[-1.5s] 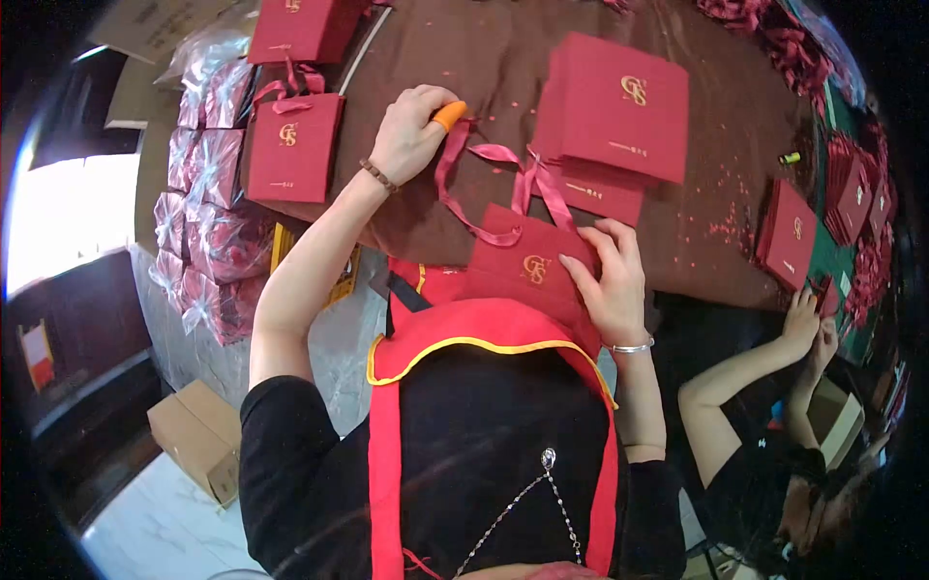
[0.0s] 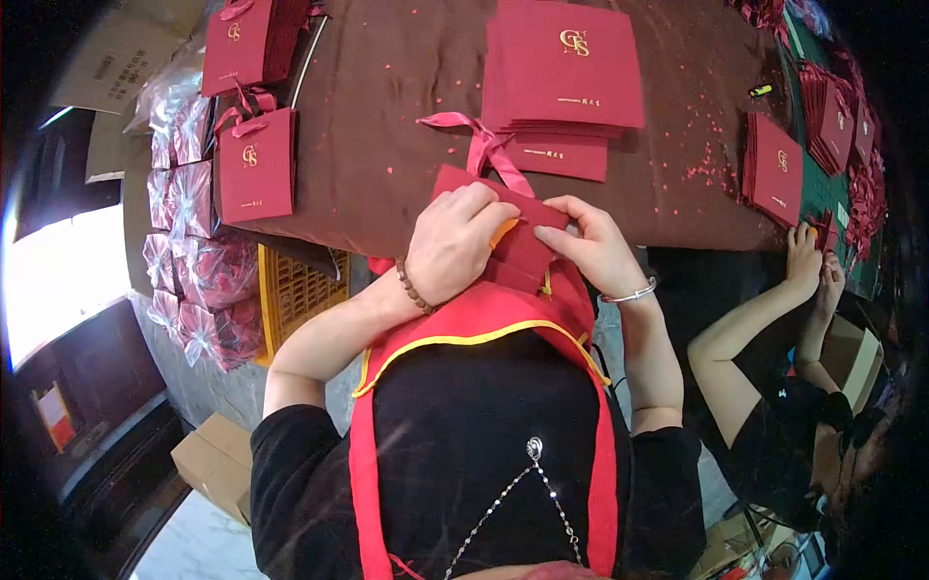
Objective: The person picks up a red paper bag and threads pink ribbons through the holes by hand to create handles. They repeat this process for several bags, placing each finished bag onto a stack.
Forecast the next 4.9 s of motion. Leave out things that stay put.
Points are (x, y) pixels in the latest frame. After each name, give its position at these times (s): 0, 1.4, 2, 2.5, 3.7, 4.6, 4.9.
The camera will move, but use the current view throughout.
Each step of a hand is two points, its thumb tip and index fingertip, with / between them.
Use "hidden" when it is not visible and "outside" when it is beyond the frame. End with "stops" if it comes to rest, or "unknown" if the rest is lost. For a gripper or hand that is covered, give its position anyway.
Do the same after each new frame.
red paper bag: (505, 235) (487, 261) (485, 264) (451, 256) (445, 256) (446, 227) (433, 223)
pink ribbon: (450, 122) (451, 269) (449, 275) (453, 259) (461, 258) (471, 196) (459, 185)
left hand: (508, 225)/(512, 212) (483, 216)/(482, 207) (495, 218)/(489, 217) (464, 107)/(465, 126) (473, 162)/(473, 115) (348, 66)/(362, 42) (400, 213)/(418, 189)
right hand: (538, 235)/(536, 212) (513, 245)/(508, 227) (508, 242)/(515, 224) (504, 253)/(512, 240) (494, 245)/(501, 228) (500, 226)/(524, 159) (490, 209)/(496, 170)

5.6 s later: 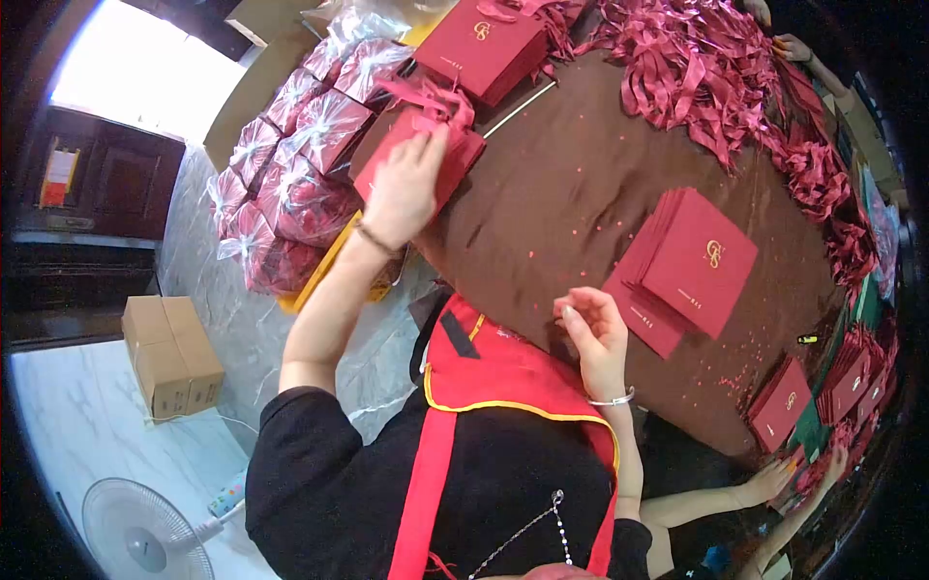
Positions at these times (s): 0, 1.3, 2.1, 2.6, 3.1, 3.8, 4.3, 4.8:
red paper bag: (421, 157) (397, 141) stops
red paper bag: (703, 262) (703, 262) (705, 267) (635, 320) (594, 338) (581, 335) (580, 338) (580, 353)
pink ribbon: hidden hidden hidden hidden (595, 141) (506, 227) (492, 197) (501, 219)
left hand: (421, 175)/(438, 128) (600, 213)/(600, 184) (650, 265)/(653, 235) (635, 163)/(648, 145) (545, 184)/(549, 175) (623, 132)/(618, 126) (578, 269)/(584, 266) (563, 318)/(578, 312)
right hand: (567, 313)/(572, 292) (729, 314)/(750, 307) (731, 267)/(758, 252) (662, 300)/(688, 283) (616, 325)/(638, 309) (608, 310)/(617, 308) (612, 317)/(610, 308) (608, 326)/(604, 316)

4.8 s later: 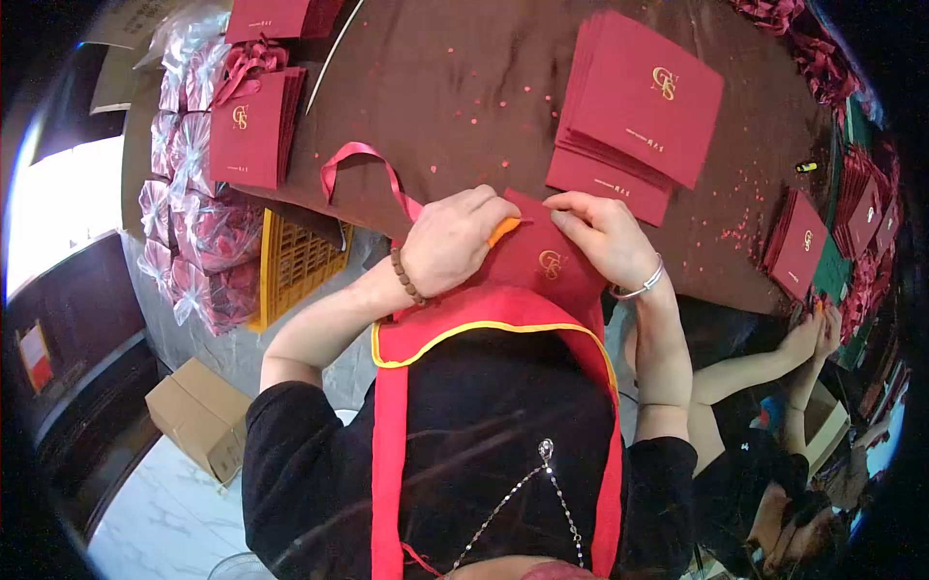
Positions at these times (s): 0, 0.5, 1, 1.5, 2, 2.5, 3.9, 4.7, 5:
red paper bag: (537, 258) (538, 267) (539, 270) (538, 268) (538, 269) (537, 272) (502, 276) (501, 268) (518, 261)
pink ribbon: (370, 152) (372, 152) (370, 157) (367, 161) (369, 161) (370, 159) (451, 246) (471, 236) (461, 226)
left hand: (496, 228)/(511, 214) (497, 228)/(507, 215) (507, 230)/(519, 218) (509, 236)/(518, 225) (505, 240)/(512, 229) (508, 238)/(507, 234) (502, 225)/(501, 226) (519, 146)/(510, 140) (394, 175)/(402, 143)
right hand: (557, 216)/(550, 204) (543, 238)/(544, 212) (546, 237)/(534, 215) (544, 239)/(531, 218) (542, 239)/(534, 217) (541, 241)/(539, 218) (526, 258)/(532, 245) (532, 249)/(534, 230) (563, 241)/(578, 205)

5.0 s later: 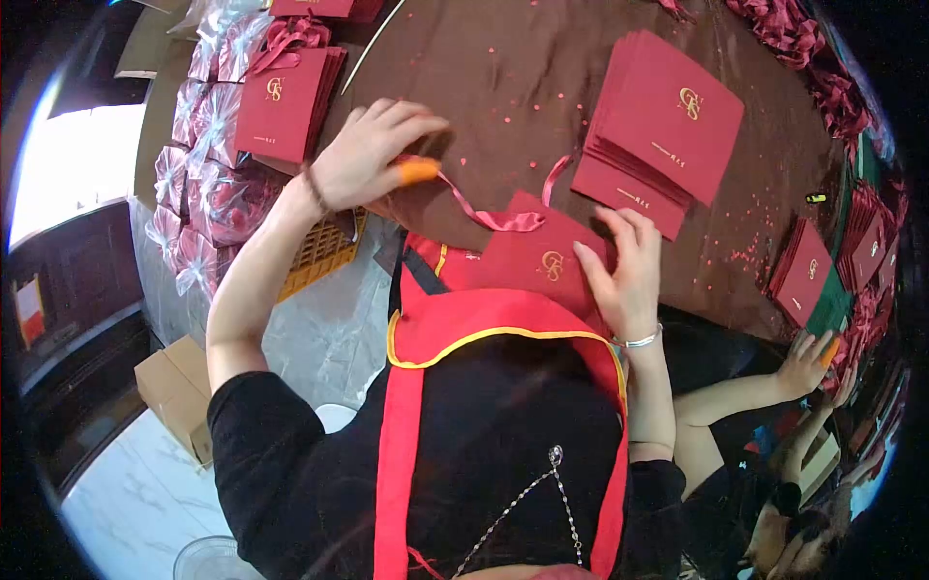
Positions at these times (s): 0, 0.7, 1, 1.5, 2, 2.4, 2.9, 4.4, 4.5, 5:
red paper bag: (537, 261) (545, 267) (535, 261) (557, 263) (567, 272) (569, 278) (567, 276) (562, 284) stops
pink ribbon: (486, 219) (429, 199) (437, 183) (478, 184) (486, 190) (487, 188) (493, 186) (487, 186) (489, 187) (486, 194)
left hand: (427, 161)/(438, 131) (284, 197)/(304, 170) (339, 95)/(380, 90) (546, 257)/(554, 247) (556, 265)/(560, 254) (557, 261)/(555, 259) (555, 266)/(560, 254) (548, 263)/(565, 249) (551, 262)/(566, 250) (553, 265)/(552, 265)
right hand: (584, 244)/(602, 210) (599, 281)/(601, 265) (583, 260)/(586, 244) (587, 263)/(582, 245) (578, 269)/(586, 249) (579, 271)/(590, 251) (582, 266)/(584, 245) (577, 264)/(572, 244) (579, 267)/(576, 249) (578, 270)/(574, 252)

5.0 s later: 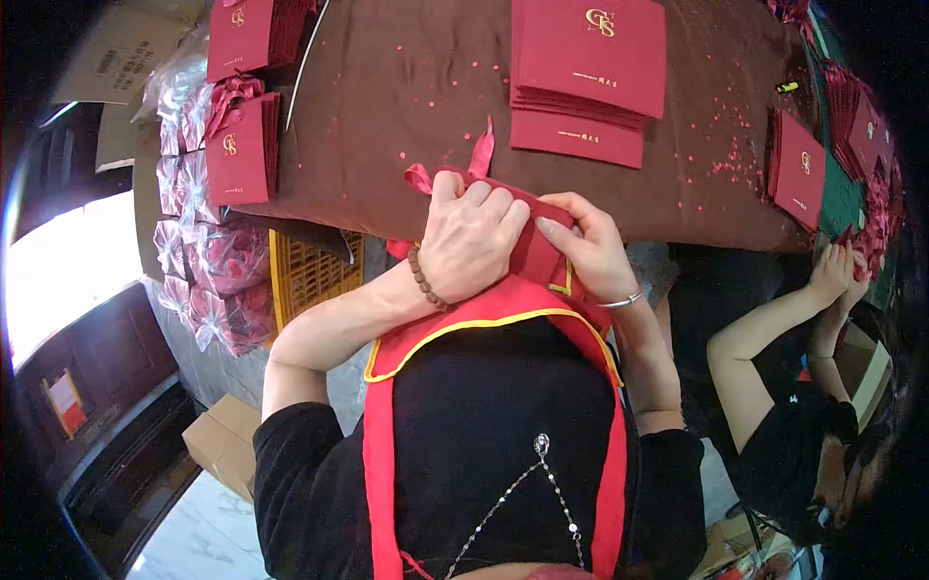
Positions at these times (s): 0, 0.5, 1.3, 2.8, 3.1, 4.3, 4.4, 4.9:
pink ribbon: (420, 177) (422, 177) (428, 175) (426, 179) (428, 178) (428, 171) (426, 170) (406, 199)
left hand: (508, 226)/(506, 226) (498, 225)/(508, 211) (512, 224)/(513, 220) (512, 232)/(513, 224) (516, 229)/(513, 227) (510, 231)/(520, 215) (512, 228)/(514, 225) (519, 224)/(520, 200)

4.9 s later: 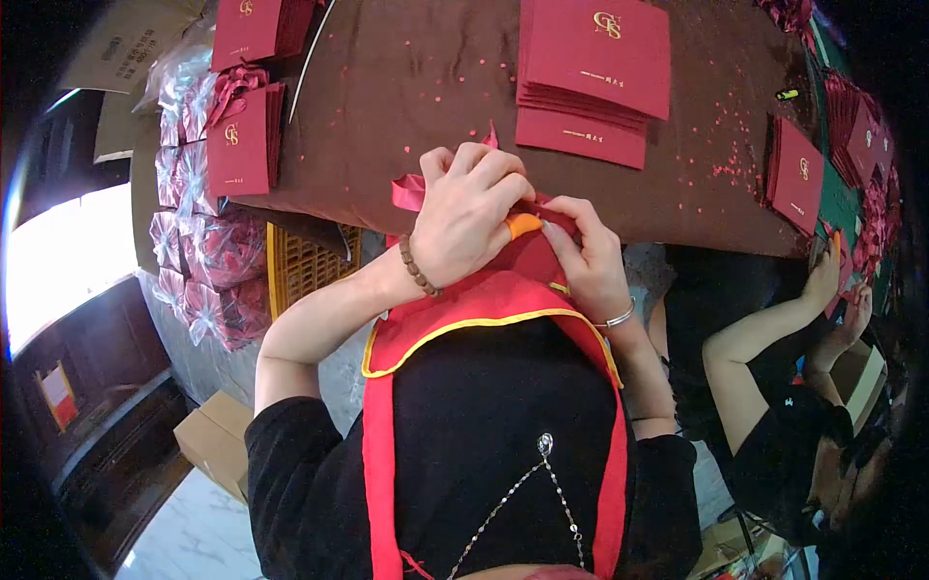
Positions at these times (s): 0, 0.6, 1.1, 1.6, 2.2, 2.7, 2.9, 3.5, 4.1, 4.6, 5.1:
red paper bag: (520, 252) (491, 251) (482, 250) (485, 253) (475, 242) (466, 207) (477, 195) (504, 217) (487, 200) (487, 198) (501, 200)
pink ribbon: (411, 191) (494, 237) (467, 242) (496, 243) (485, 212) (526, 128) (500, 76) (503, 114) (493, 107) (510, 108) (515, 115)
pink ribbon: hidden hidden hidden hidden hidden hidden hidden hidden (375, 41) (373, 113) (328, 150)
left hand: (524, 220)/(526, 196) (513, 199)/(507, 197) (520, 203)/(516, 208) (536, 195)/(526, 194) (510, 67)/(501, 80) (454, 147)/(478, 141) (469, 143)/(488, 138) outside (370, 94)/(368, 82) outside (435, 113)/(440, 104)
right hand: (549, 226)/(549, 209) (522, 240)/(542, 217) (535, 232)/(539, 217) (528, 231)/(538, 219) (517, 248)/(530, 218) (526, 202)/(554, 164) (588, 167)/(594, 139) (549, 179)/(558, 160) (483, 190)/(474, 163) (498, 178)/(491, 148) (524, 161)/(514, 144)

